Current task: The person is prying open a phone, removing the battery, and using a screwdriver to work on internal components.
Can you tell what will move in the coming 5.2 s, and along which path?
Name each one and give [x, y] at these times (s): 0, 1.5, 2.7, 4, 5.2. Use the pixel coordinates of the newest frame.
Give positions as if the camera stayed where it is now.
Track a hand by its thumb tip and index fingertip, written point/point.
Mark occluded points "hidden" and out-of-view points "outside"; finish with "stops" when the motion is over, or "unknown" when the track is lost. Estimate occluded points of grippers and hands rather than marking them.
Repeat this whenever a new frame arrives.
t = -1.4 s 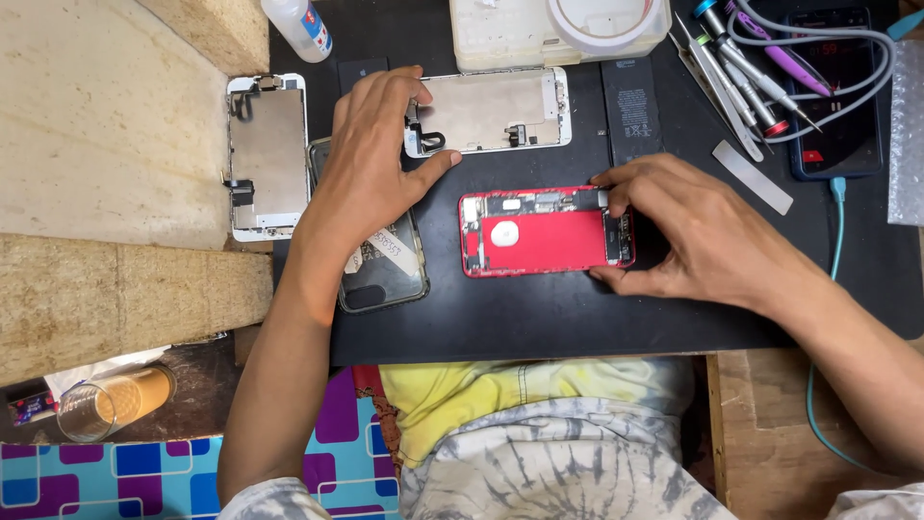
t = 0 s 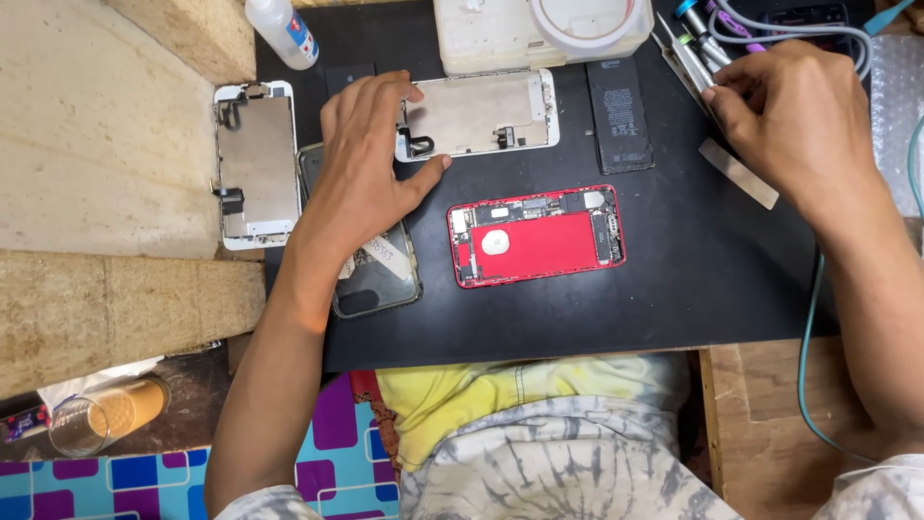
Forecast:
right hand: [719, 96]/[722, 89] [592, 182]/[637, 132] [586, 194]/[628, 141] [566, 215]/[624, 140] [580, 205]/[637, 128]

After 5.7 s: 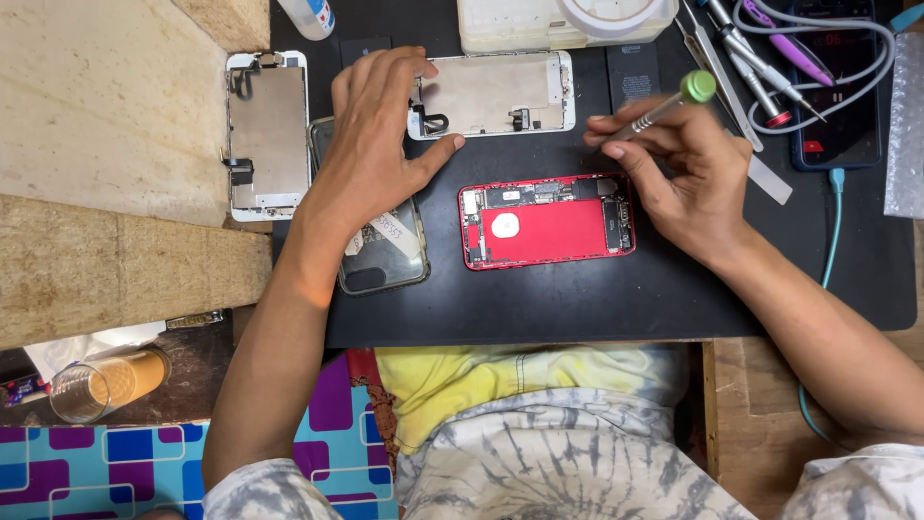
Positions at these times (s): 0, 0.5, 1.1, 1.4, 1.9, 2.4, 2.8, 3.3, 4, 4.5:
green-capped precision screwdriver: [650, 117] [631, 154] [668, 131] [655, 133] [629, 119] [580, 155] [570, 163] [568, 160] [571, 160] [601, 124]
right hand: [611, 141]/[632, 128] [596, 154]/[593, 143] [624, 143]/[632, 134] [608, 150]/[620, 133] [585, 163]/[673, 72] [561, 180]/[611, 117] [549, 192]/[594, 132] [550, 183]/[593, 124] [561, 181]/[602, 118] [560, 170]/[642, 70]

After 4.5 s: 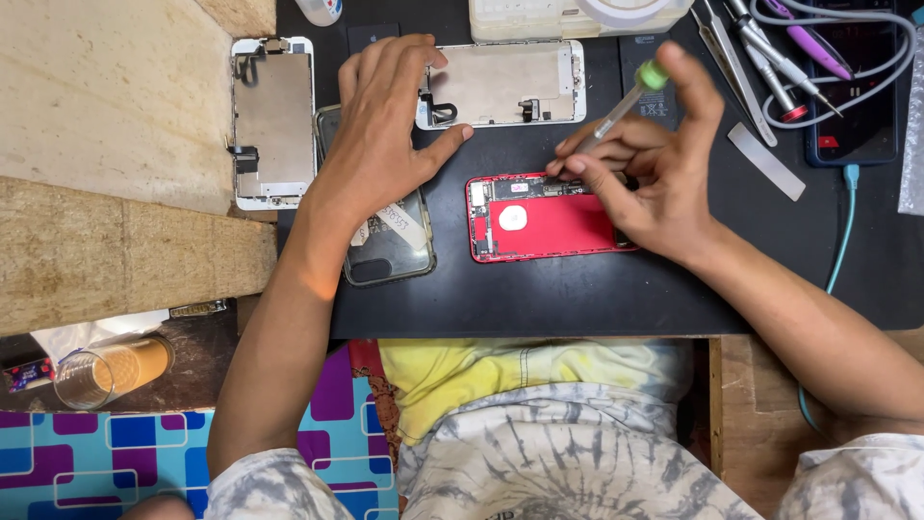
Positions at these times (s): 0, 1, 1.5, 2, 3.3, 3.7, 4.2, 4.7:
green-capped precision screwdriver: [615, 114] [616, 118] [618, 96] [612, 112] [526, 132] [522, 132] [501, 145] [499, 147]
right hand: [571, 162]/[660, 58] [579, 159]/[662, 70] [593, 124]/[662, 56] [595, 140]/[639, 90] [514, 158]/[551, 95] [509, 158]/[542, 95] [508, 165]/[517, 111] [491, 180]/[516, 110]

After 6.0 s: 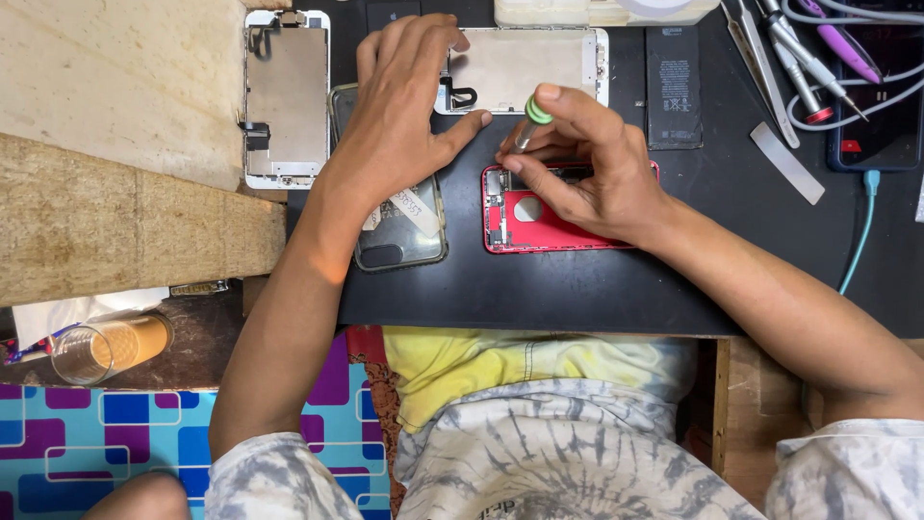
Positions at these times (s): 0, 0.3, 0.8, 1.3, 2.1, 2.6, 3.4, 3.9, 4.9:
green-capped precision screwdriver: [525, 133] [530, 132] [530, 138] [536, 132] [547, 117] [634, 46] [638, 105] [572, 86] [527, 135]
right hand: [510, 168]/[545, 97] [514, 165]/[549, 95] [512, 170]/[551, 101] [514, 164]/[556, 94] [522, 156]/[577, 75] [611, 68]/[649, 26] [619, 129]/[633, 110] [536, 140]/[624, 11] [518, 156]/[539, 97]

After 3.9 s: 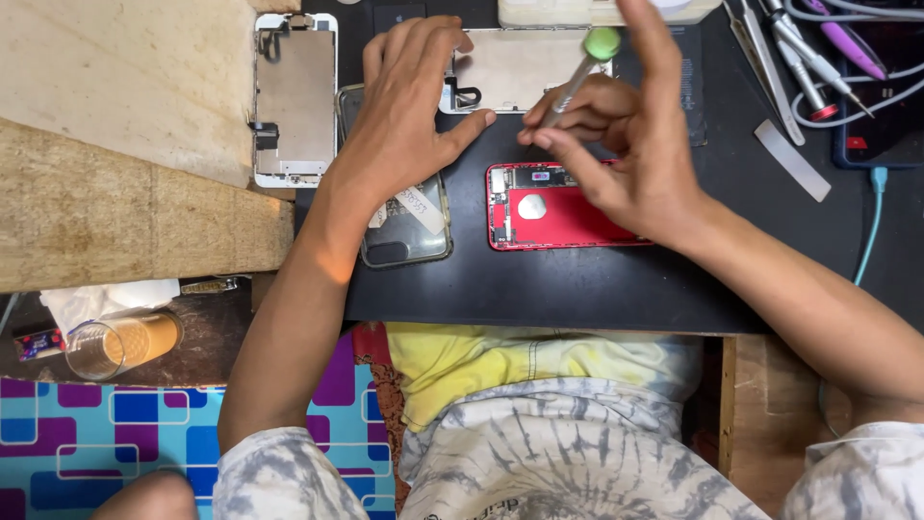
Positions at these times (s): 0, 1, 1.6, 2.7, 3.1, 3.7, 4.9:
green-capped precision screwdriver: [573, 84] [527, 133] [521, 132] [534, 127] [558, 101] [559, 98] [585, 75]
right hand: [538, 139]/[624, 10] [521, 154]/[540, 95] [512, 156]/[535, 93] [517, 158]/[558, 80] [529, 145]/[595, 39] [528, 146]/[587, 45] [558, 113]/[649, 2]

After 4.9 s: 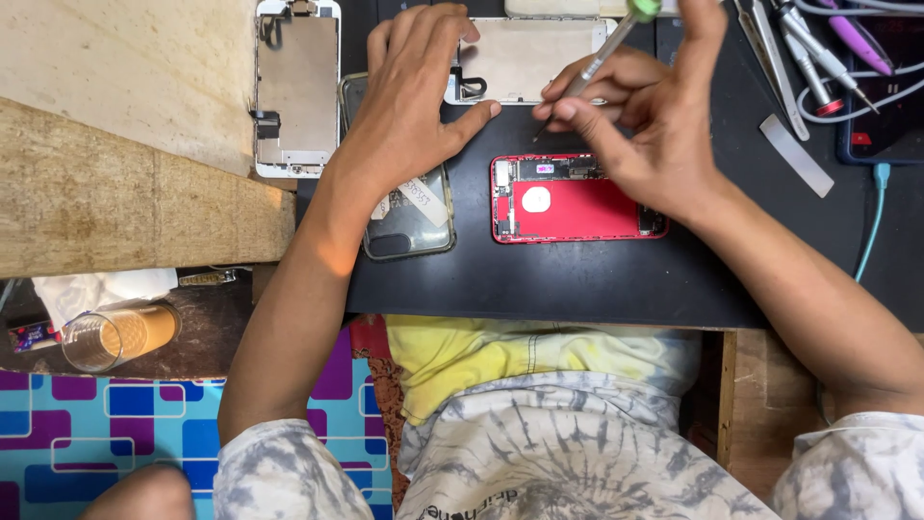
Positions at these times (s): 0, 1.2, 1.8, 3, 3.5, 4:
green-capped precision screwdriver: [595, 64] [622, 112] [695, 61] [732, 137] stops
right hand: [564, 104]/outside [586, 133]/[605, 103] [656, 90]/[691, 60] [723, 167]/[728, 133] [542, 192]/[545, 164] [499, 175]/[505, 158]

